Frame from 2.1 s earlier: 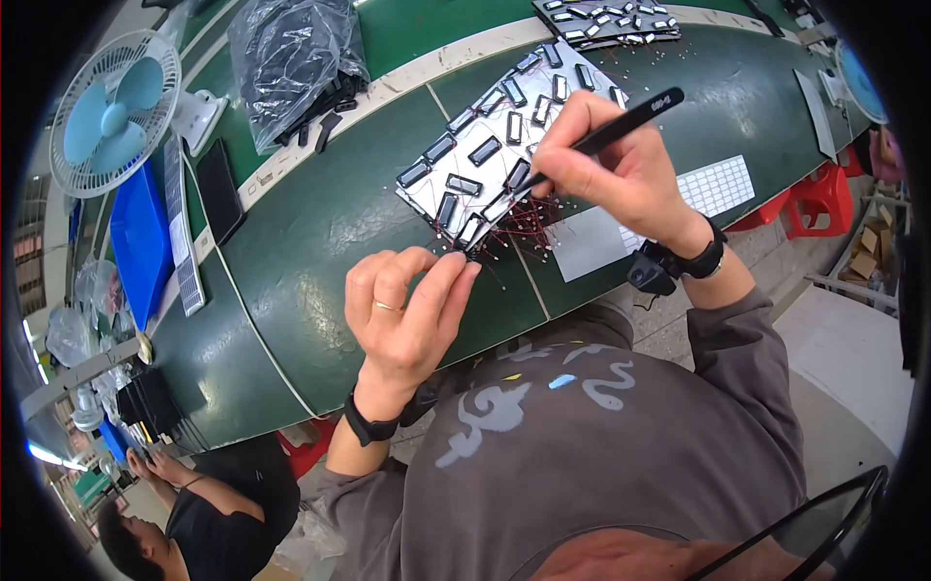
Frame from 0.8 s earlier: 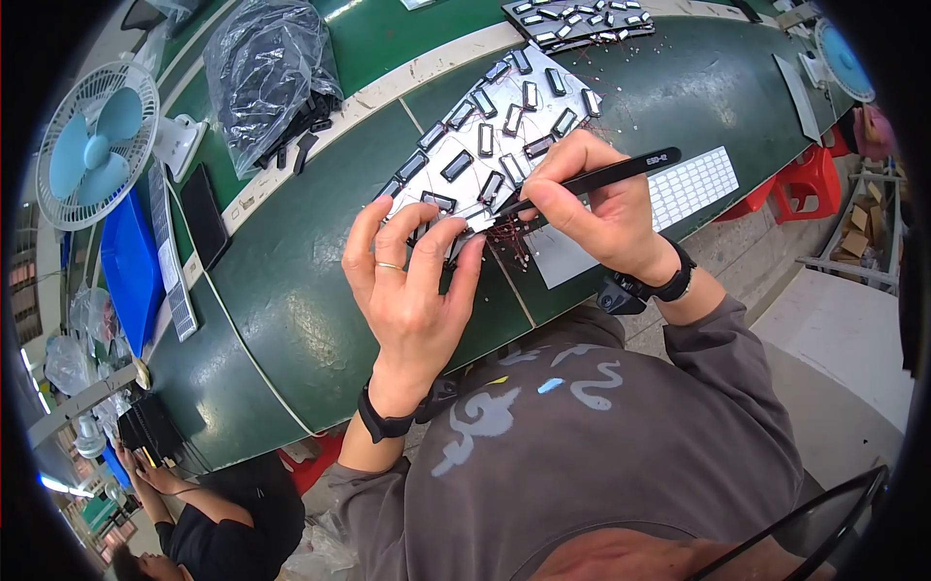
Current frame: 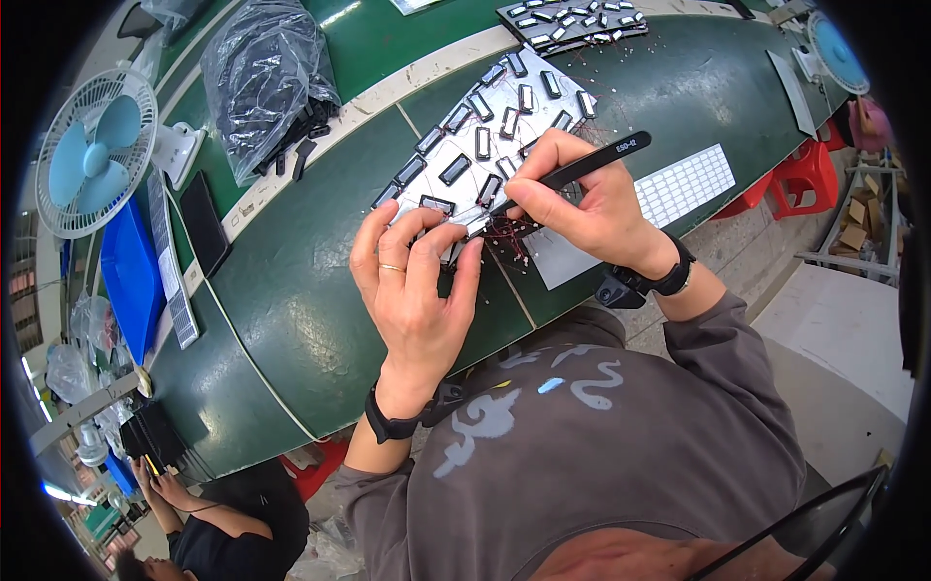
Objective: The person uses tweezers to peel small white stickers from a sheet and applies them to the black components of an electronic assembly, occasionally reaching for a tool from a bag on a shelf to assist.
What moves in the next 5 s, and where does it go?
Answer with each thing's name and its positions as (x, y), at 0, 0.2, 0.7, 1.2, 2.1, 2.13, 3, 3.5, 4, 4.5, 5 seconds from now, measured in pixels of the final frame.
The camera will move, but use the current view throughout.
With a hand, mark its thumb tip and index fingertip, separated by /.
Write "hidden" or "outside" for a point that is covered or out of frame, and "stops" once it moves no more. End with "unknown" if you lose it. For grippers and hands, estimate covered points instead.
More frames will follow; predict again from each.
black tweezers: (564, 176) (565, 176) (592, 159) (644, 177) (659, 209) (660, 209) (656, 208) (643, 208) (644, 207) (643, 208) (618, 124)
sheet of white stickers: (634, 214) (634, 214) (634, 214) (634, 214) (634, 214) (634, 214) (630, 233) (626, 206) (634, 213) stops
small white sticker: (474, 222) (475, 222) hidden hidden (436, 254) stops
small white sticker: hidden hidden hidden hidden hidden hidden hidden (585, 229) (585, 229) (582, 229) (516, 170)
left hand: (465, 245)/(458, 236) (464, 246)/(459, 235) (465, 246)/(470, 230) (468, 261)/(472, 246) (576, 297)/(610, 255) (576, 296)/(610, 255) (580, 300)/(605, 264) (578, 298)/(597, 253) (577, 300)/(596, 254) (579, 300)/(595, 252) (522, 256)/(508, 240)
right hand: (512, 196)/(523, 194) (512, 196)/(521, 195) (530, 173)/(537, 174) (584, 186)/(585, 175) (624, 216)/(633, 217) (625, 216)/(633, 216) (622, 214)/(629, 216) (606, 217)/(615, 215) (606, 220)/(612, 218) (606, 222)/(613, 219) (569, 140)/(575, 135)

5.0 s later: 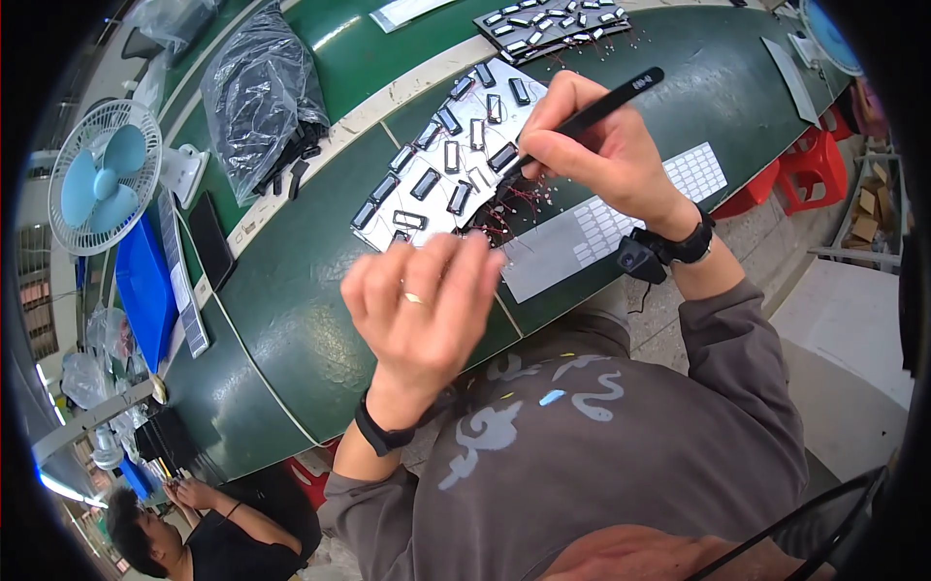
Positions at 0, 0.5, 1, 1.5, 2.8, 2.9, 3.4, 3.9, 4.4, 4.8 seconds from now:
black tweezers: (579, 123) (529, 111) (527, 114) (528, 117) (635, 216) (636, 218) (621, 102) (561, 82) (521, 89) (521, 89)
small white sticker: (480, 182) (459, 195) (459, 197) (458, 196) (440, 247) stops
small white sticker: hidden hidden hidden hidden (577, 249) (576, 249) (529, 173) (499, 157) (473, 181) (476, 182)
left hand: (493, 266)/(476, 251) (463, 235)/(457, 218) (462, 238)/(457, 221) (459, 237)/(455, 218) (571, 315)/(586, 277) (570, 315)/(586, 277) (533, 272)/(545, 250) (483, 226)/(483, 197) (469, 227)/(474, 199) (470, 226)/(474, 203)
right hand: (528, 146)/(537, 140) (485, 154)/(491, 145) (481, 161)/(491, 151) (480, 163)/(492, 154) (601, 235)/(608, 231) (601, 235)/(609, 231) (575, 123)/(582, 118) (515, 117)/(522, 111) (489, 139)/(492, 129) (489, 143)/(495, 136)

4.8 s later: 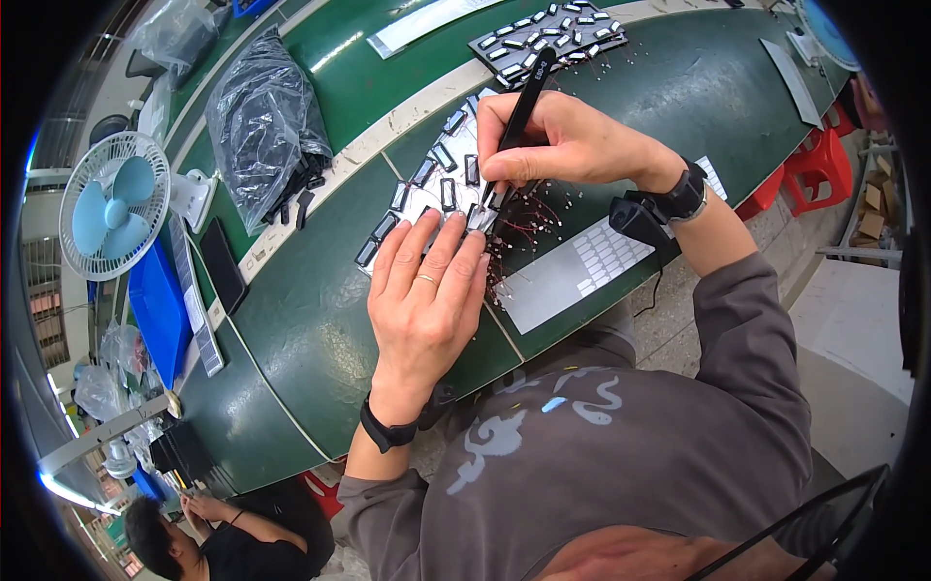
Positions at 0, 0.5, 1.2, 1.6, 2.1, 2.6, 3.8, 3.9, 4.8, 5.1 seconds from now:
black tweezers: (516, 123) (510, 124) (651, 216) (637, 246) (650, 259) (664, 187) (559, 113) (560, 113) (638, 260) (643, 256)
small white sticker: (476, 216) (473, 215) (447, 241) stops
small white sticker: hidden hidden hidden (586, 281) (584, 285) (593, 230) (499, 190) (499, 191) (471, 217) (471, 217)
left hand: (472, 258)/(475, 236) (470, 259)/(471, 236) (563, 350)/(574, 319) (577, 334)/(592, 297) (579, 333)/(592, 297) (572, 330)/(578, 302) (494, 254)/(488, 230) (498, 253)/(491, 230) (574, 331)/(593, 306) (576, 333)/(591, 303)
right hand: (486, 181)/(493, 171) (480, 180)/(488, 169) (613, 239)/(621, 231) (603, 269)/(612, 263) (612, 274)/(621, 267) (626, 197)/(635, 189) (520, 152)/(528, 144) (520, 154)/(528, 146) (605, 280)/(612, 274) (607, 281)/(614, 275)

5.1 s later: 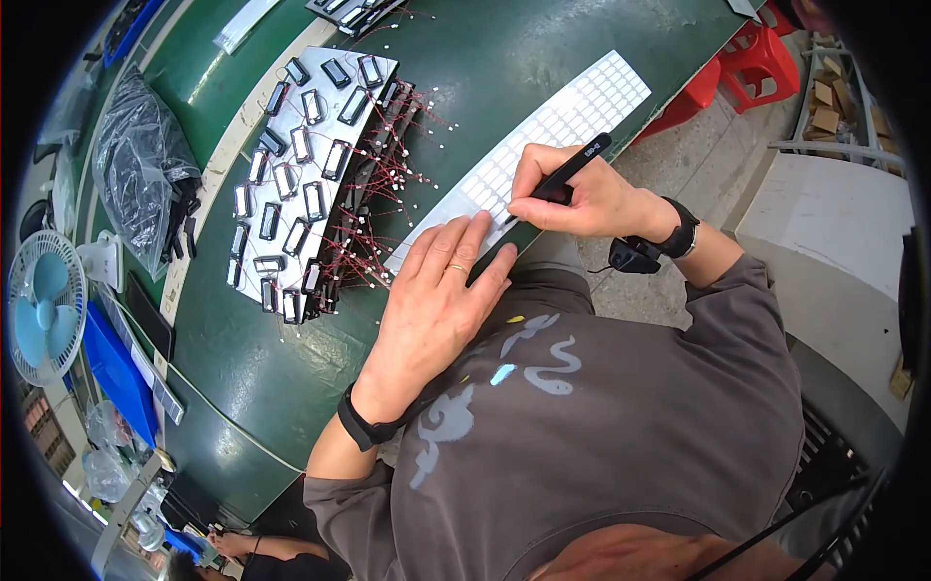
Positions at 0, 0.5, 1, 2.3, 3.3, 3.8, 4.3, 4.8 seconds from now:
black tweezers: (556, 180) (568, 182) outside (533, 121) (505, 1) outside outside outside
small white sticker: (498, 231) (486, 234) (355, 107) (333, 160) stops
small white sticker: hidden hidden hidden (472, 178) (407, 76) (378, 69) (370, 69) hidden
left hand: (496, 286)/(504, 249) (492, 280)/(500, 245) (391, 193)/(366, 144) (515, 273)/(519, 219) (499, 248)/(485, 189) (412, 153)/(385, 112) (408, 154)/(384, 115) (405, 148)/(387, 111)
right hand: (517, 220)/(524, 211) (521, 215)/(533, 197) (387, 40)/(403, 34) (493, 154)/(503, 141) (456, 22)/(466, 23) (404, 8)/(414, 10) (391, 23)/(402, 20) outside

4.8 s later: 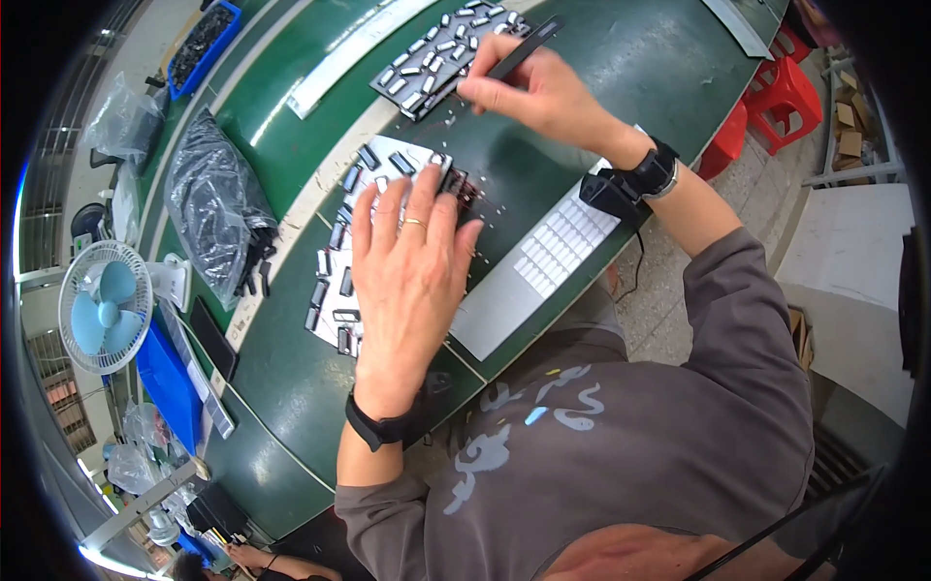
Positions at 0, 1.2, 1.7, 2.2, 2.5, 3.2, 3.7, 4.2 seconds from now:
black tweezers: (495, 74) (519, 84) (439, 66) (414, 76) (407, 83) (414, 58) (576, 213) (578, 209)
small white sticker: hidden (448, 172) (396, 149) (396, 169) stops
left hand: (463, 227)/(448, 196) (515, 303)/(500, 257) (451, 228)/(422, 184) (434, 241)/(426, 198) (428, 240)/(429, 201) (429, 240)/(415, 200) (536, 341)/(542, 301) (534, 335)/(534, 292)
right hand: (465, 97)/(476, 93) (488, 105)/(497, 104) (415, 88)/(426, 90) (398, 114)/(410, 113) (393, 128)/(407, 124) (394, 123)/(405, 116) (546, 243)/(554, 235) (546, 242)/(556, 228)

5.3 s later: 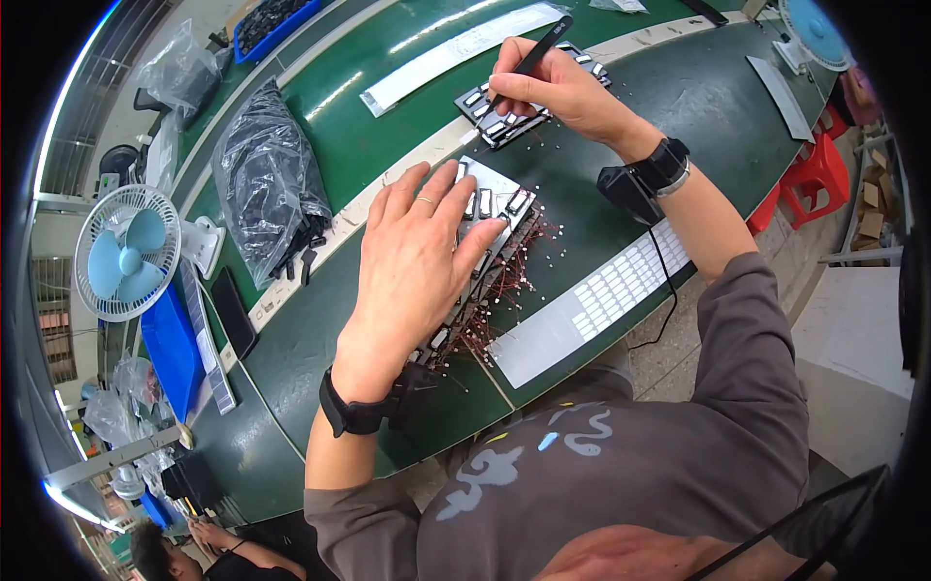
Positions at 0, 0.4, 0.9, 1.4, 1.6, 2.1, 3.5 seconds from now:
black tweezers: (521, 71) (505, 97) (493, 98) (493, 101) (492, 102) (530, 94) (506, 105)
small white sticker: (468, 138) (467, 168) (465, 171) stops
right hand: (493, 86)/(498, 90) (482, 113)/(491, 119) (471, 120)/(483, 124) unknown

